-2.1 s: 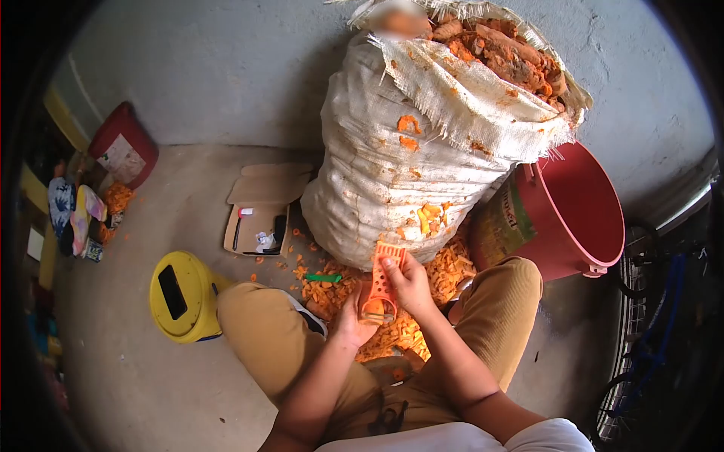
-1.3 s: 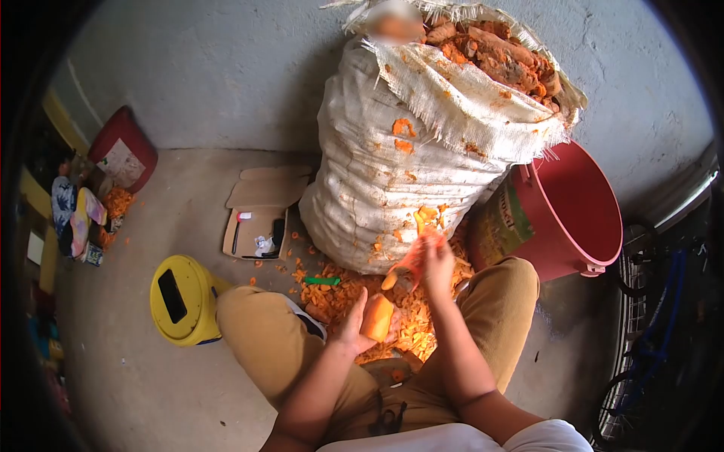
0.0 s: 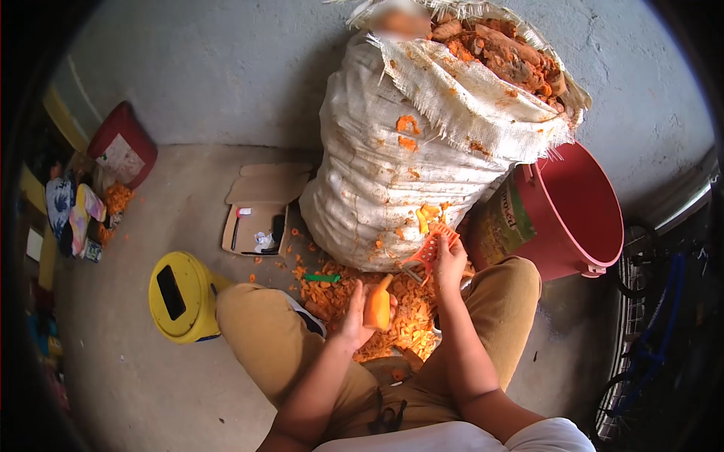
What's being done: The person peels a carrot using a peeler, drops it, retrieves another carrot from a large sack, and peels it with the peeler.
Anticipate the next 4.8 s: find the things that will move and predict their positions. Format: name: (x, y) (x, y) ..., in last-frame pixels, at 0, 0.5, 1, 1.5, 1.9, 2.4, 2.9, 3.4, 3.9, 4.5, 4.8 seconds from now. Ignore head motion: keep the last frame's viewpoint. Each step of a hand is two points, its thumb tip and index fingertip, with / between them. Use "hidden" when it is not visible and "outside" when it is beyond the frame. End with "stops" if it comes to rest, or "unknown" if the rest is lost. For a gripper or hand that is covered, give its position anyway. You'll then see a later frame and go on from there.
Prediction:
orange plastic peeler: (428, 253) (386, 279) (437, 252) (387, 280) (395, 272) (428, 252) (387, 277) (382, 282) (429, 252) (430, 250) (395, 268)
left hand: (355, 281)/(388, 285) (363, 286)/(382, 286) (367, 293)/(384, 291) (359, 286)/(382, 290) (363, 286)/(383, 291) (364, 288)/(384, 294) (365, 285)/(382, 284) (356, 283)/(376, 279) (365, 285)/(384, 290) stops
right hand: (443, 234)/(435, 237) (395, 254)/(388, 255) (454, 232)/(446, 237) (399, 252)/(393, 255) (407, 248)/(399, 249) (439, 232)/(431, 232) (401, 251)/(396, 253) (387, 259)/(382, 259) (444, 233)/(436, 231) (449, 230)/(439, 231) (405, 247)/(404, 252)

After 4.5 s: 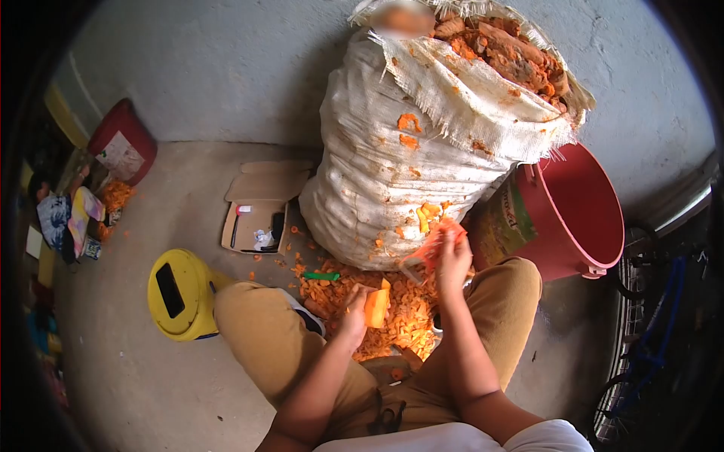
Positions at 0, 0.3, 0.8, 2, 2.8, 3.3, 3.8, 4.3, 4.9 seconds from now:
orange plastic peeler: (431, 250) (395, 267) (444, 242) (435, 251) (408, 262) (391, 273) (396, 268) (400, 271) (419, 260)
short peeled carrot: (376, 307) (380, 309) (373, 305) (378, 302) (392, 300) (381, 299) (381, 295) (383, 304) (389, 309)
left hand: (364, 287)/(376, 292) (363, 288)/(376, 287) (361, 285)/(377, 291) (368, 285)/(387, 286) (376, 288)/(398, 291) (396, 309)/(387, 289) (392, 303)/(381, 283) (394, 312)/(386, 294) (398, 319)/(391, 302)
right hand: (450, 230)/(440, 230) (406, 246)/(404, 252) (462, 226)/(451, 230) (460, 230)/(448, 231) (421, 241)/(409, 242) (409, 244)/(398, 249) (413, 242)/(403, 255) (418, 238)/(405, 241) (434, 234)/(426, 239)

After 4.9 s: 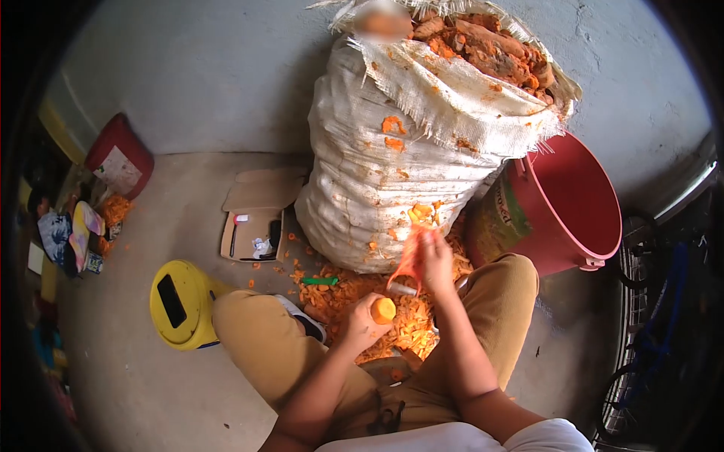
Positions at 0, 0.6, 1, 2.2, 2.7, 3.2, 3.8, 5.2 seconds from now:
orange plastic peeler: (411, 261) (421, 248) (429, 233) (421, 244) (415, 220) (413, 220) (410, 218) (423, 213)
left hand: (392, 320)/(385, 303) (390, 315)/(381, 300) (407, 315)/(394, 298) outside/(444, 2) (425, 7)/(419, 4) outside (394, 12)/(385, 11) (330, 13)/(331, 11)
right hand: (423, 234)/(417, 240) (437, 221)/(426, 225) (428, 218)/(434, 222) (421, 234)/(426, 235) (415, 209)/(417, 211) (412, 208)/(415, 211) (411, 208)/(412, 210) (429, 207)/(425, 212)

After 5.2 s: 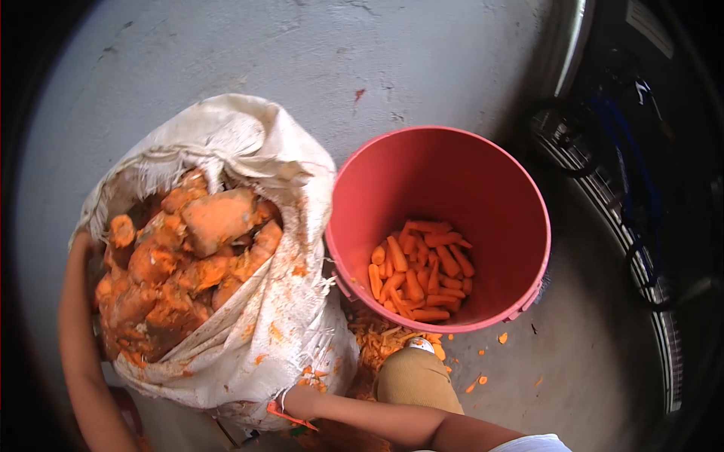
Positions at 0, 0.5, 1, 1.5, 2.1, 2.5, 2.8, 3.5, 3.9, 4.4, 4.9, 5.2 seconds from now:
orange plastic peeler: (290, 416) (291, 419) (303, 419) (305, 419) (305, 418) (309, 408) (312, 404) (306, 402) (305, 403) (309, 401) (330, 411) (330, 438)
long rough blemished carrot: hidden (69, 283) (116, 383) (119, 384) (137, 430) outside hidden hidden hidden hidden hidden hidden
thick blunt carrot: (102, 294) (102, 294) (102, 294) (102, 294) (102, 294) (102, 294) (102, 294) (98, 295) (89, 295) (103, 434) outside outside
left hand: (104, 237)/(104, 231) (51, 294)/(62, 310) (113, 410)/(127, 409) (124, 408)/(140, 415) outside outside (179, 444)/(187, 440) (102, 289)/(94, 287) (97, 293)/(88, 299) unknown
right hand: (289, 409)/(293, 407) (286, 415)/(288, 404) (295, 419)/(300, 407) (299, 419)/(304, 408) (298, 417)/(304, 405) (299, 406)/(304, 394) (303, 403)/(308, 391) (296, 400)/(301, 389) (295, 400)/(301, 388) (300, 400)/(305, 390) (322, 410)/(326, 399) (321, 426)/(318, 425)

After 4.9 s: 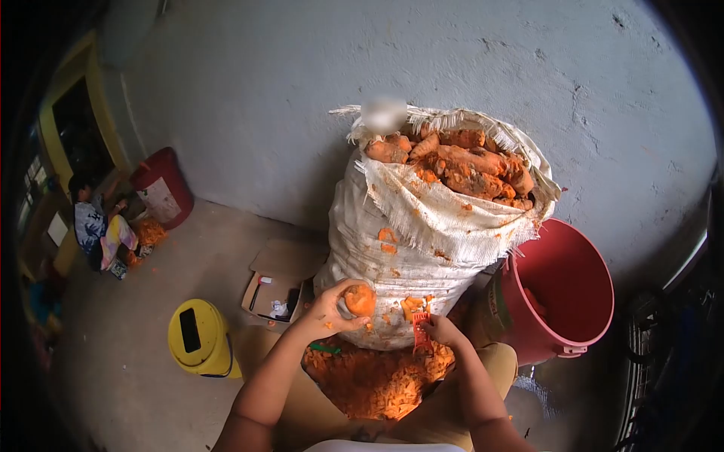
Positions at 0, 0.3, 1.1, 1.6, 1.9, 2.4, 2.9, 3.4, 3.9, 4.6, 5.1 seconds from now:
orange plastic peeler: (421, 331) (423, 336) (386, 347) (427, 341) (385, 348) (414, 334) (369, 342) (391, 339) (391, 340) (401, 340) (388, 342)
thick blunt carrot: (359, 301) (354, 335) (346, 358) (347, 355) (350, 358) (352, 358) (344, 353) (346, 356) (344, 352) (357, 358) (357, 359)
left hand: (366, 322)/(367, 289) (363, 348)/(359, 321) (348, 368)/(346, 348) (349, 364)/(348, 345) (353, 365)/(351, 348) (351, 368)/(355, 349) (345, 361)/(347, 342) (343, 362)/(348, 345) (341, 361)/(343, 343) (351, 364)/(355, 348) (361, 368)/(355, 353)
right hand: (422, 324)/(425, 322) (435, 320)/(426, 322) (399, 338)/(402, 332) (441, 336)/(440, 335) (400, 340)/(404, 335) (420, 326)/(423, 323) (379, 330)/(379, 330) (405, 328)/(403, 326) (404, 331)/(406, 328) (414, 330)/(415, 330) (404, 328)/(403, 326)

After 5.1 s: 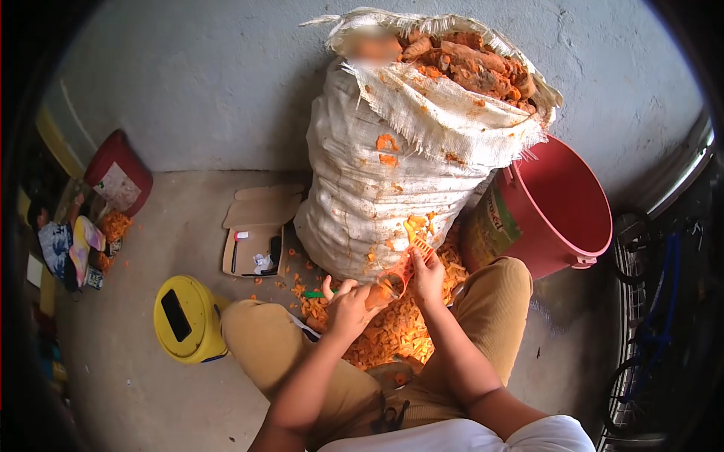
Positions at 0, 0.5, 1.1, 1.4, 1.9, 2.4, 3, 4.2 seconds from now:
orange plastic peeler: (404, 269) (427, 255) (422, 256) (398, 274) (430, 254) (435, 250) (422, 257) (404, 272)
left hand: (382, 305)/(372, 289) (386, 311)/(375, 292) (390, 311)/(376, 293) (383, 306)/(368, 293) (379, 305)/(364, 294) (385, 313)/(377, 302) (382, 321)/(379, 302) (382, 306)/(377, 303)
right hand: (420, 249)/(417, 248) (439, 240)/(433, 241) (437, 244)/(432, 244) (413, 254)/(406, 252) (444, 238)/(439, 239) (446, 240)/(441, 241) (436, 234)/(429, 236) (417, 253)/(409, 252)

